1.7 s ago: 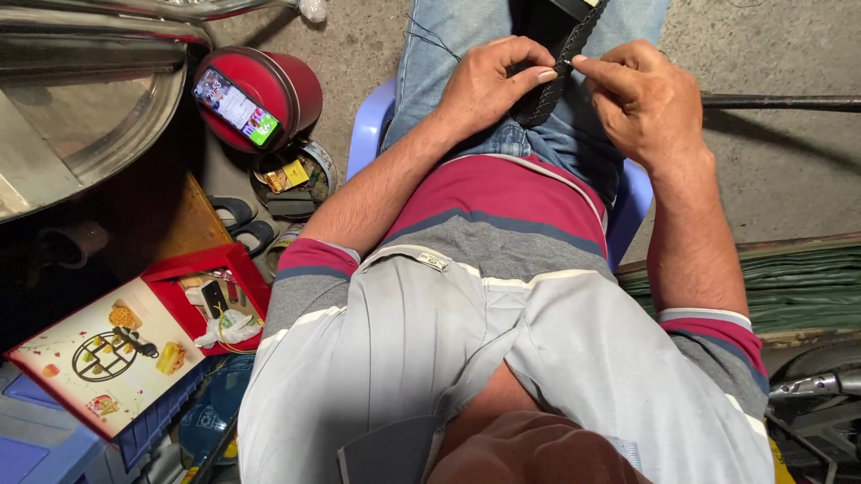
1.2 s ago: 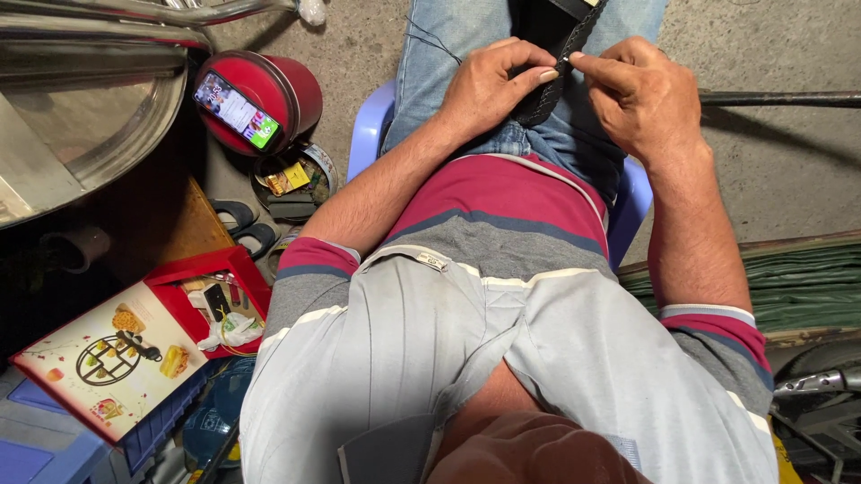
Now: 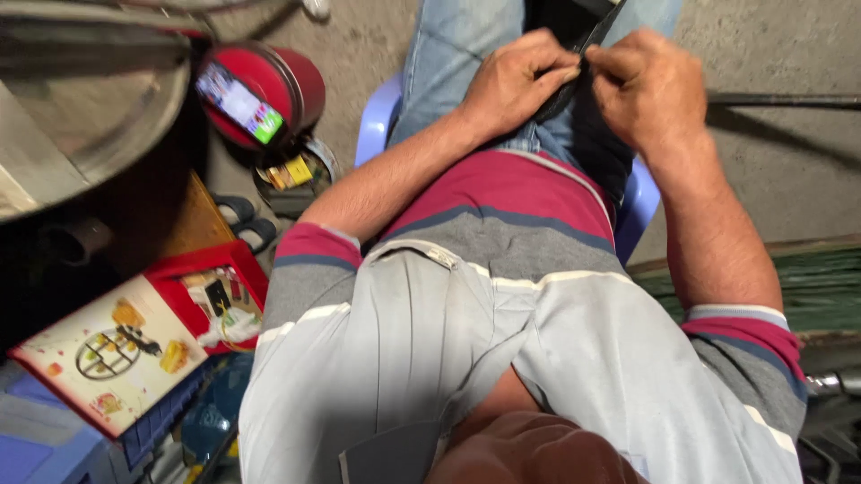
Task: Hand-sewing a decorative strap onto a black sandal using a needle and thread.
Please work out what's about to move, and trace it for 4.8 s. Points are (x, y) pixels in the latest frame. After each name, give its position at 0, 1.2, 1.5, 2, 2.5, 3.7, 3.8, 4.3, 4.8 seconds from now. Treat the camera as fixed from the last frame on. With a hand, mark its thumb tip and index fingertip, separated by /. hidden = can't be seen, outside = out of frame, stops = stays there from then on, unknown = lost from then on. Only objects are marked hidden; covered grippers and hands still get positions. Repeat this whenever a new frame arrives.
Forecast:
brass-handled sewing awl: hidden hidden (646, 72) (585, 79) hidden (620, 64) (637, 70) (601, 48) (596, 47)
black sewing thread: hidden (623, 54) (599, 56) (552, 68) (554, 61) (563, 39) (564, 37) (486, 22) (468, 14)
left hand: (573, 71)/(575, 70) (574, 54)/(602, 24) (564, 64)/(578, 26) (554, 81)/(565, 37) (536, 71)/(548, 68) (559, 63)/(574, 38) (569, 75)/(583, 29) outside (581, 63)/(579, 49)
right hand: (599, 65)/(589, 50) (665, 93)/(655, 53) (608, 67)/(610, 64) (569, 75)/(565, 61) (804, 55)/(792, 64) (602, 62)/(606, 60) (607, 67)/(615, 68) (625, 71)/(610, 49) (627, 67)/(604, 45)

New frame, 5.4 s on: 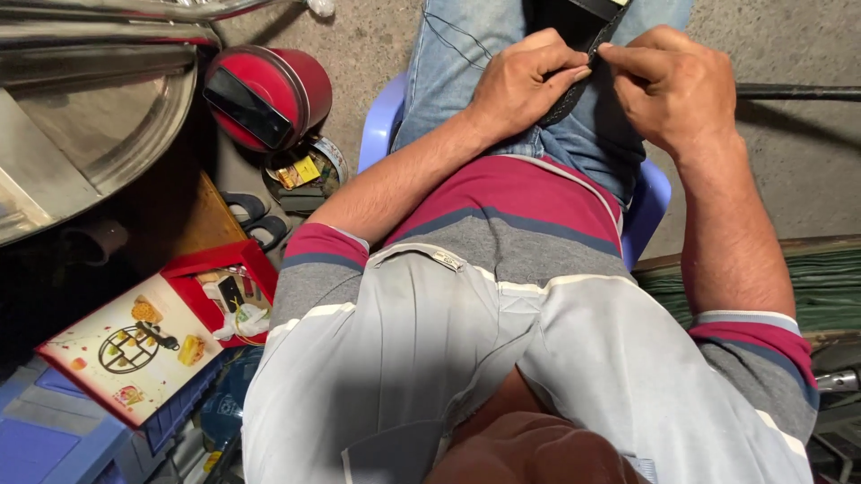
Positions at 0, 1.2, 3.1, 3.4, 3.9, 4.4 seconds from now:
black sandal with patterned strap: (576, 38) (568, 52) (569, 51) (594, 63) (572, 60) (580, 57)
black sewing thread: (457, 38) (442, 45) (574, 58) hidden hidden hidden
left hand: (587, 69)/(587, 60) (562, 50)/(575, 41) (538, 80)/(552, 76) (552, 100)/(565, 111) (548, 73)/(587, 53) (484, 12)/(488, 22)
right hand: (618, 63)/(603, 48) (600, 74)/(598, 50) (734, 47)/(751, 81) (607, 64)/(616, 58) (604, 66)/(610, 69) (647, 68)/(641, 31)

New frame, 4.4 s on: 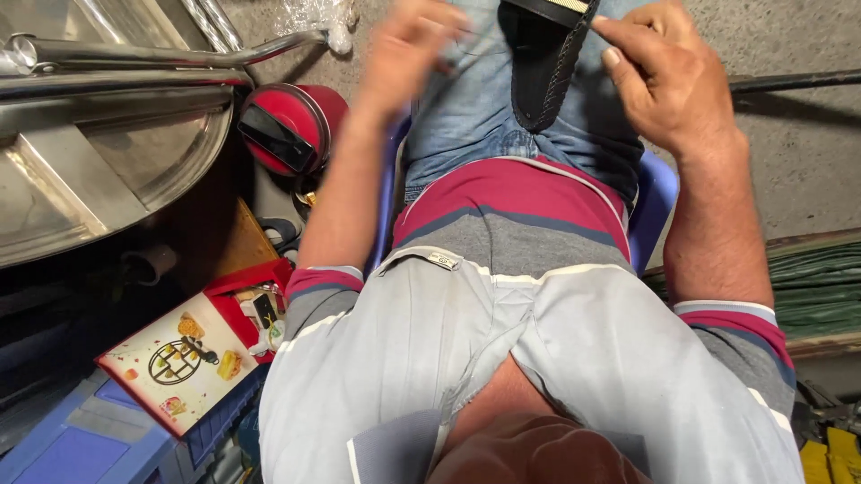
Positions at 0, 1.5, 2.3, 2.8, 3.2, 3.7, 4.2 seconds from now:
black sandal with patterned strap: (546, 51) (546, 36) (539, 50) (542, 51) (542, 41) (537, 34) (540, 42)
brass-handled sewing awl: hidden hidden hidden hidden (607, 54) (570, 66) hidden
black sewing thread: hidden (439, 47) (422, 57) (596, 46) (553, 51) (523, 62) (559, 38)
left hand: (453, 20)/(460, 29) (558, 69)/(554, 49) (527, 46)/(528, 28) (542, 46)/(573, 14) (532, 70)/(531, 34) (519, 67)/(518, 31) (511, 59)/(523, 55)
right hand: (610, 54)/(600, 21) (581, 45)/(570, 36) (568, 56)/(564, 37) (652, 66)/(622, 42) (572, 53)/(575, 52) (549, 66)/(532, 57) unknown

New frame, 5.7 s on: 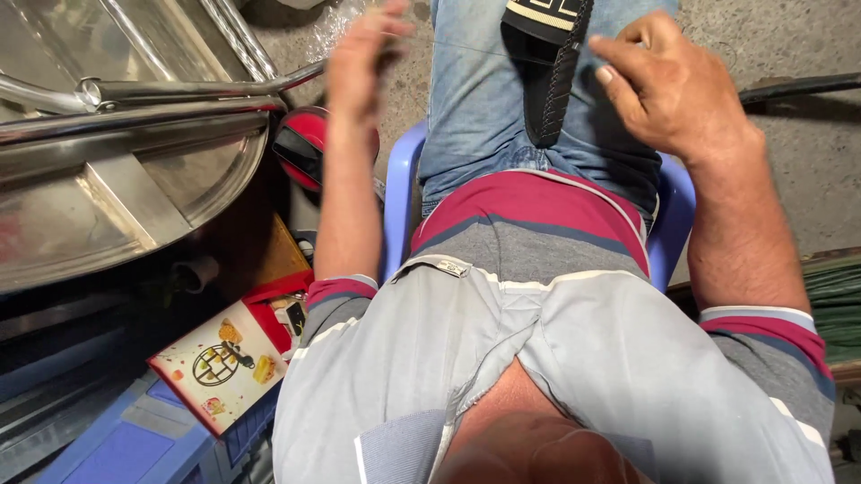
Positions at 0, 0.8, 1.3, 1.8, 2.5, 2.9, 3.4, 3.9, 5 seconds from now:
black sandal with patterned strap: (548, 60) (557, 56) (555, 52) (551, 59) (556, 59) (555, 54) (554, 38) (546, 55) (546, 38)
brass-handled sewing awl: hidden hidden hidden hidden hidden (626, 60) (575, 69) hidden (613, 77)
black sewing thread: (464, 54) (451, 66) (451, 61) (445, 68) (603, 50) (559, 60) (538, 66) (552, 62) (531, 65)
left hand: (384, 30)/(402, 38) (565, 76)/(567, 67) (558, 74)/(561, 69) (547, 63)/(561, 53) (550, 61)/(574, 24) (539, 85)/(536, 67) (527, 63)/(516, 53) (524, 84)/(534, 70) (549, 90)/(556, 54)
right hand: (599, 79)/(593, 39) (586, 75)/(585, 54) (586, 61)/(577, 49) (586, 69)/(574, 53) (638, 81)/(630, 46) (584, 62)/(586, 60) (553, 62)/(554, 54) (718, 6)/outside (583, 83)/(594, 83)

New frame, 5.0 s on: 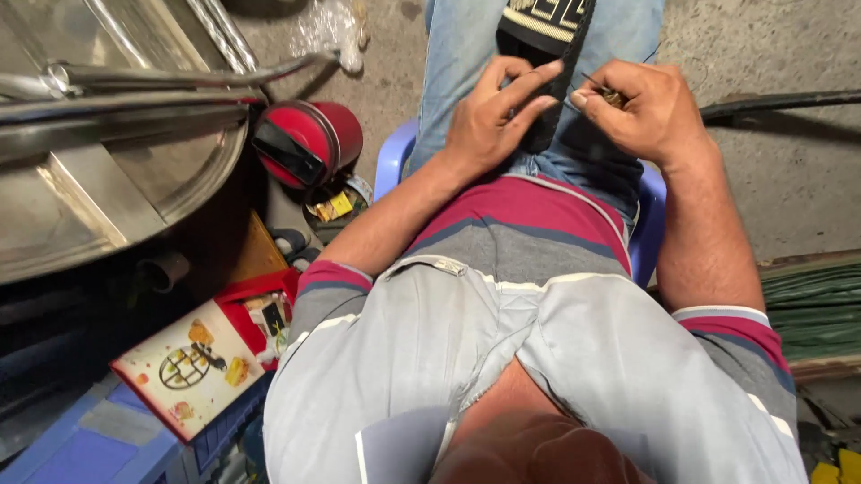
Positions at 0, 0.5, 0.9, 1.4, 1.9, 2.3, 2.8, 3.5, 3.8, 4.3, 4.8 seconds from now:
brass-handled sewing awl: (608, 94) (581, 66) hidden hidden hidden hidden hidden (613, 61) (563, 84) (589, 75) (614, 66)
black sewing thread: (531, 78) (482, 61) (447, 53) (451, 54) (447, 45) (432, 54) (440, 66) (546, 66) (528, 77) (545, 71) (521, 76)
left hand: (548, 104)/(557, 69) (333, 28)/outside (547, 82)/(545, 69) (556, 79)/(560, 68) (543, 80)/(548, 73) (536, 72)/(545, 62) (536, 73)/(568, 38) (525, 98)/(524, 76) (523, 79)/(513, 62) (522, 90)/(531, 75) (526, 97)/(540, 94)
right hand: (579, 98)/(589, 99) (599, 84)/(584, 64) (607, 85)/(576, 63) (597, 74)/(576, 58) (568, 66)/(570, 54) (571, 76)/(565, 62) (588, 82)/(573, 62) (578, 63)/(591, 86) (553, 79)/(539, 70) (700, 22)/(687, 41) (595, 65)/(588, 61)

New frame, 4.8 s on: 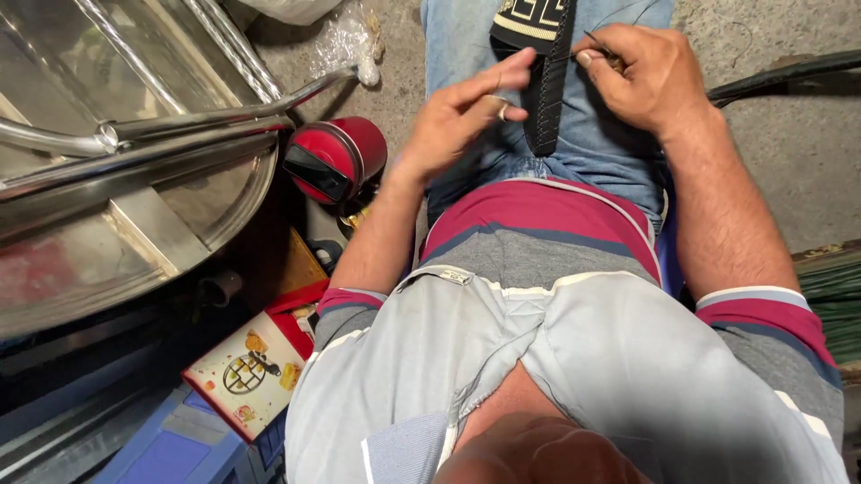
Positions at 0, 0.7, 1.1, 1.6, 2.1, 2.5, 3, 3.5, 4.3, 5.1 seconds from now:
brass-handled sewing awl: (608, 54) (592, 95) (564, 56) (560, 48) hidden hidden hidden hidden (624, 44) (619, 41)
black sewing thread: (500, 83) (527, 84) (466, 67) (435, 73) (439, 71) (434, 76) (426, 73) (432, 76) stops
left hand: (507, 104)/(524, 97) (532, 98)/(544, 80) (266, 87)/(243, 73) (533, 75)/(534, 61) (542, 76)/(551, 64) (541, 73)/(548, 61) (509, 78)/(521, 67) (530, 67)/(510, 72) (539, 68)/(528, 63) (534, 55)/(527, 48)
right hand: (588, 56)/(580, 52) (559, 99)/(569, 90) (594, 78)/(573, 47) (594, 68)/(566, 44) (585, 65)/(567, 46) (574, 53)/(569, 45) (573, 63)/(563, 47) (570, 59)/(563, 42) (589, 52)/(591, 48) (573, 52)/(600, 77)

